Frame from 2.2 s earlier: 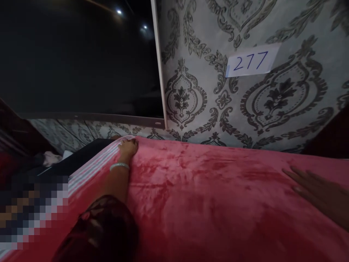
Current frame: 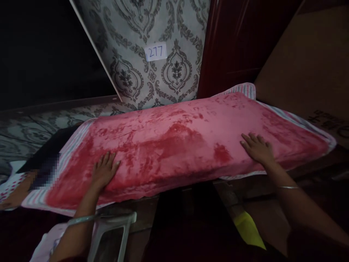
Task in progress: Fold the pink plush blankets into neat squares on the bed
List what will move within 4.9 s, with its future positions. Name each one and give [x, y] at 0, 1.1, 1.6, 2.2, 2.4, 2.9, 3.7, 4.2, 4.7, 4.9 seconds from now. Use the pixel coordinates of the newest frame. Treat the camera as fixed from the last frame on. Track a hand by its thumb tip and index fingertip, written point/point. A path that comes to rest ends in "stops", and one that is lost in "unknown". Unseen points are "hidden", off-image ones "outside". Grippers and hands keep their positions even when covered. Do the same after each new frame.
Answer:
pink plush blanket: [180, 142] [180, 142] [180, 142] [180, 142] [180, 142] [180, 142] [172, 148] [170, 148] [164, 150] [164, 150]
right hand: [240, 141]/[241, 135] [256, 137]/[257, 132] [275, 138]/[277, 132] [259, 137]/[252, 134] [221, 141]/[219, 138] [191, 143]/[189, 141] stops

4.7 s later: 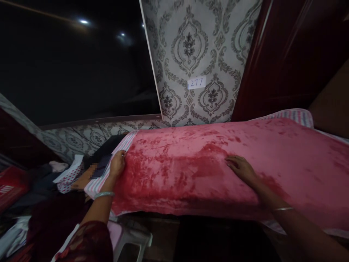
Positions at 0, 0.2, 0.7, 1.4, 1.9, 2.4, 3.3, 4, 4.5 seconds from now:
pink plush blanket: [210, 164] [210, 163] [211, 165] [209, 163] [208, 164] [217, 161] [229, 168] [231, 170] [235, 177]
left hand: [124, 156]/[127, 156] [125, 157]/[127, 158] [125, 162]/[126, 163] [122, 161]/[124, 156] [130, 161]/[132, 163] [125, 153]/[126, 153] [111, 139]/[112, 140] [115, 143]/[115, 142] [118, 141]/[116, 138]
right hand: [227, 162]/[224, 160] [227, 162]/[224, 160] [228, 163]/[225, 161] [227, 163]/[225, 161] [227, 163]/[225, 161] [227, 161]/[224, 159] [201, 161]/[200, 148] [214, 144]/[209, 145] [228, 136]/[223, 137]

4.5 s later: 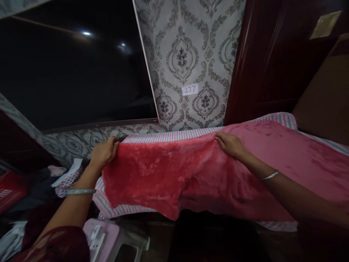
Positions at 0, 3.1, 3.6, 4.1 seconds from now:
pink plush blanket: [218, 171] [242, 132] [232, 145] [210, 169]
left hand: [117, 143]/[116, 141] [89, 93]/[88, 97] [100, 99]/[99, 103] [138, 144]/[137, 147]

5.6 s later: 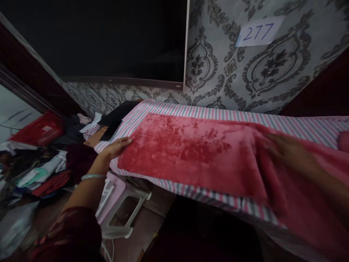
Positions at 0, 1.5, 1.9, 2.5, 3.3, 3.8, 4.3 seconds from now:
pink plush blanket: [240, 160] [269, 173] [261, 168] [262, 168] [261, 171] [266, 168] [263, 170]
left hand: [134, 143]/[132, 143] [133, 150]/[128, 155] unknown
right hand: [261, 148]/[254, 139] [271, 177]/[255, 171] [262, 182]/[254, 173] [276, 188]/[260, 175] [279, 201]/[265, 189] [288, 177]/[280, 180] unknown

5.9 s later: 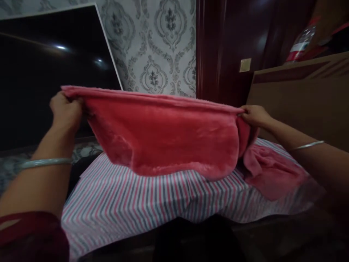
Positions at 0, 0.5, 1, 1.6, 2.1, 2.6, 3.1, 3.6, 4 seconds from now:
pink plush blanket: [196, 138] [194, 145] [183, 142] [181, 163] [181, 163] [182, 170] [181, 173] [180, 177] [178, 177]
left hand: [88, 100]/[86, 97] [83, 138]/[80, 135] [87, 134]/[82, 131] [88, 197]/[84, 197] [79, 202]/[74, 201] [75, 207]/[78, 207] [100, 177]/[97, 179] [115, 161]/[112, 160] [113, 157]/[112, 157]

